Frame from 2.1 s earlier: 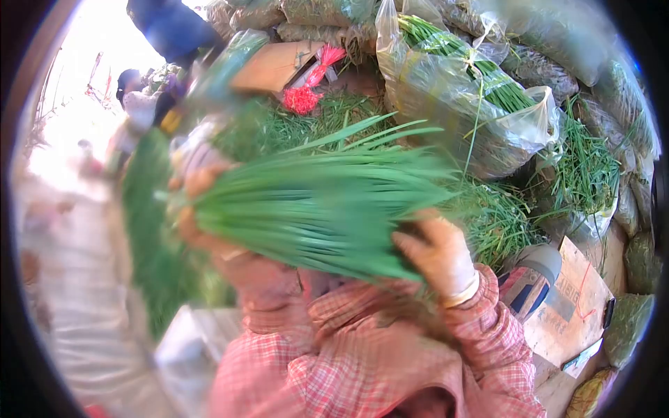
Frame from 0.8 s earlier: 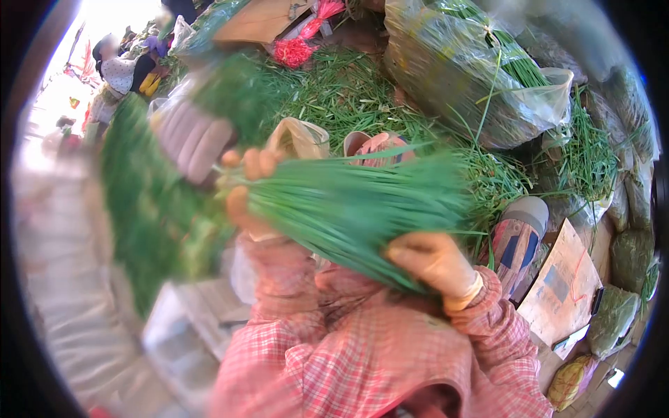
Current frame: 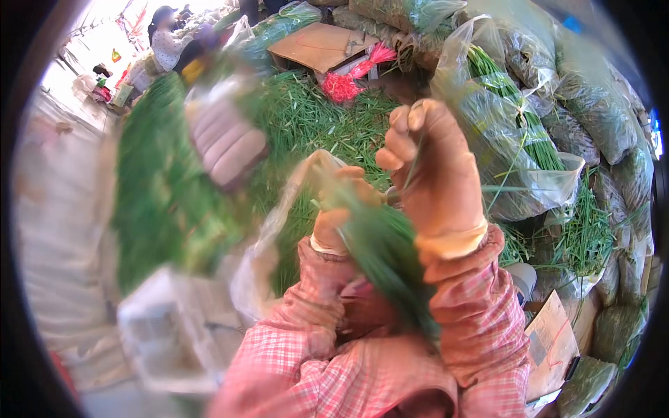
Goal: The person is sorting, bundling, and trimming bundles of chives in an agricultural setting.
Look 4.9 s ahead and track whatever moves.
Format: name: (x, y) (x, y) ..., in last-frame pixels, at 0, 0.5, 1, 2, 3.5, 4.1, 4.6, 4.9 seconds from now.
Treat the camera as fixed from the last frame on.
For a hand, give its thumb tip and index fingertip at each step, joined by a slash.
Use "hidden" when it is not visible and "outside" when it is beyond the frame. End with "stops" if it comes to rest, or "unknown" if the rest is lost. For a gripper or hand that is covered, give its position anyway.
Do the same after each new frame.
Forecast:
bunch of cleaned green chives: (385, 251) (395, 251) (370, 249) (466, 87) (418, 181) (417, 181) (360, 167) (316, 146)
left hand: (345, 211)/(357, 167) (343, 199)/(348, 169) (344, 194)/(352, 165) (511, 297)/(519, 286) (363, 264)/(347, 240) (355, 272)/(339, 237) (360, 269)/(356, 256) (351, 259)/(347, 254)
right hand: (430, 110)/(414, 126) (591, 187)/(585, 206) (363, 191)/(374, 175) (511, 288)/(463, 267) (396, 311)/(389, 285) (394, 191)/(391, 183) (410, 389)/(383, 377) (437, 277)/(442, 248)

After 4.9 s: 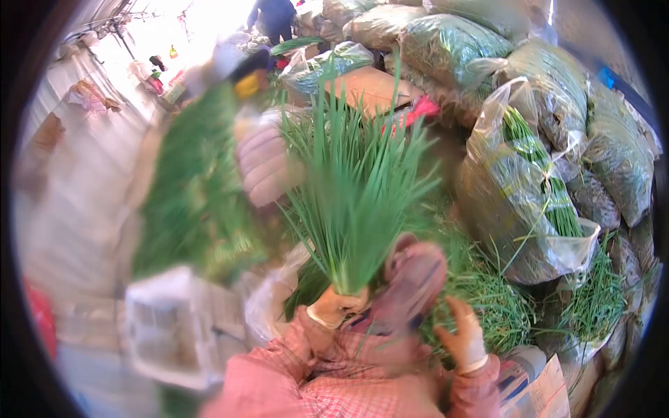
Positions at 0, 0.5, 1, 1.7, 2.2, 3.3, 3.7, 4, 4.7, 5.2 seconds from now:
bunch of cleaned green chives: (353, 193) (437, 197) (420, 220) (397, 220) (417, 217) (444, 207) (491, 240) (588, 294) outside outside
left hand: (366, 299)/(363, 294) (409, 308)/(418, 301) (409, 316)/(413, 311) (405, 303)/(408, 301) (399, 324)/(409, 297) (397, 287)/(406, 271) (441, 264)/(449, 264) (538, 331)/(540, 330) outside (560, 411)/outside
right hand: (440, 328)/(449, 302) (464, 260)/(469, 242) (493, 293)/(502, 281) (424, 388)/(418, 378) (421, 312)/(418, 292) (522, 363)/(529, 353) outside outside outside outside

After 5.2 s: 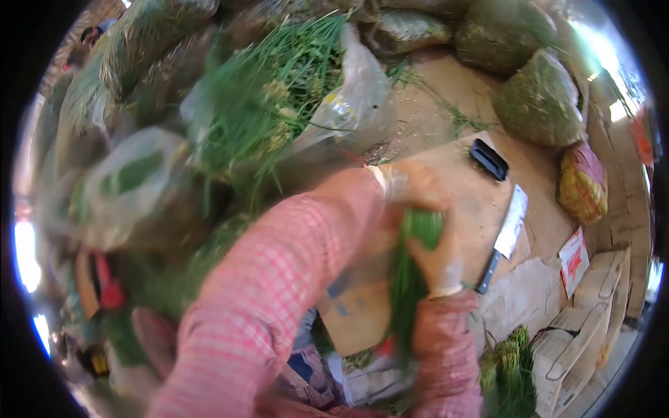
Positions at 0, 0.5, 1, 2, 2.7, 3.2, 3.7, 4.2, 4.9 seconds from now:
translucent plastic bag of loose chives: (204, 398) (204, 398) (198, 392) (196, 369) (196, 367) (183, 373) (172, 372) stops
left hand: (420, 196)/(451, 204) (251, 273)/(256, 245) (178, 394)/(182, 392) (175, 357)/(169, 362) (184, 357)/(179, 360) (173, 388)/(171, 383) (187, 385)/(186, 383) (184, 372)/(183, 370) (189, 398)/(186, 399)
right hand: (410, 243)/(453, 203) (341, 234)/(340, 209) (152, 233)/(152, 213) (164, 346)/(166, 343) (167, 346)/(165, 344) (169, 342)/(165, 337) (177, 369)/(181, 365) (190, 377)/(194, 376) (182, 368)/(179, 366)

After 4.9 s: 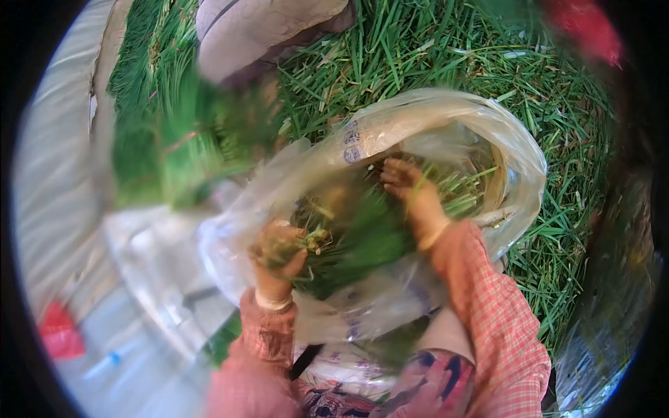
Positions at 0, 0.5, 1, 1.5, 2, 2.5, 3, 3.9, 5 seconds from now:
bunch of untrimmed green chives: (324, 251) (351, 236) (269, 282) hidden outside hidden hidden outside hidden
left hand: (307, 250)/(295, 232) (359, 241)/(339, 198) (190, 289)/(169, 247) unknown
right hand: (392, 190)/(389, 160) (339, 219)/(342, 183) (389, 204)/(388, 184) unknown

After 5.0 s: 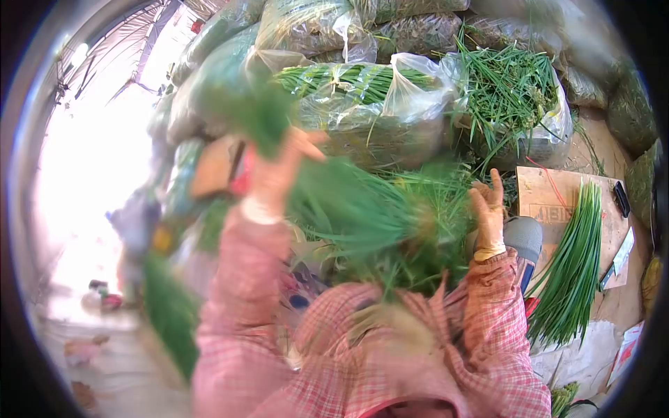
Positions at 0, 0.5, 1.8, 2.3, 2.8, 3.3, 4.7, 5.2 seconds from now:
bunch of untrimmed green chives: (329, 193) (316, 192) (275, 295) (298, 308) (291, 274) (245, 276) (270, 275) (289, 287)
left hand: (274, 146)/(288, 134) (263, 149)/(272, 110) (174, 246)/(186, 265) (195, 255)/(203, 260) (212, 301)/(224, 294) (198, 294)/(212, 289) (204, 283)/(214, 275) (208, 290)/(217, 284)
right hand: (472, 195)/(493, 172) (466, 205)/(490, 178) (337, 312)/(318, 289) (369, 301)/(376, 294) (452, 189)/(454, 179) (262, 286)/(250, 283) (299, 296)/(274, 300) (388, 278)/(380, 278)

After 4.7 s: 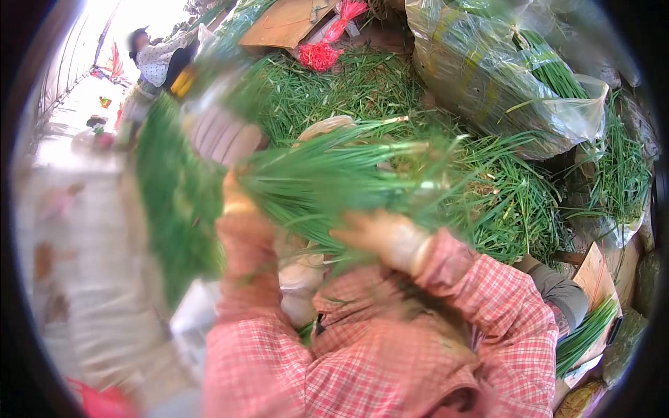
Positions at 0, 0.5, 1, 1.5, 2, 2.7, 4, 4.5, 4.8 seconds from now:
bunch of untrimmed green chives: (334, 188) (334, 201) (331, 199) (331, 205) (356, 235) (354, 238) (357, 231) (342, 228) (358, 236)
left hand: (235, 163)/(254, 157) (229, 167)/(243, 162) (223, 169)/(239, 163) (218, 173)/(228, 187) (253, 181)/(264, 189) (249, 181)/(258, 190) (248, 203)/(265, 197) (246, 208)/(264, 203) (255, 211)/(270, 205)
right hand: (376, 242)/(342, 234) (462, 260)/(452, 254) (386, 233)/(390, 211) (414, 185)/(424, 156) (449, 241)/(451, 231) (476, 211)/(488, 190) (501, 207)/(500, 213) (388, 217)/(394, 221) (515, 216)/(508, 230)

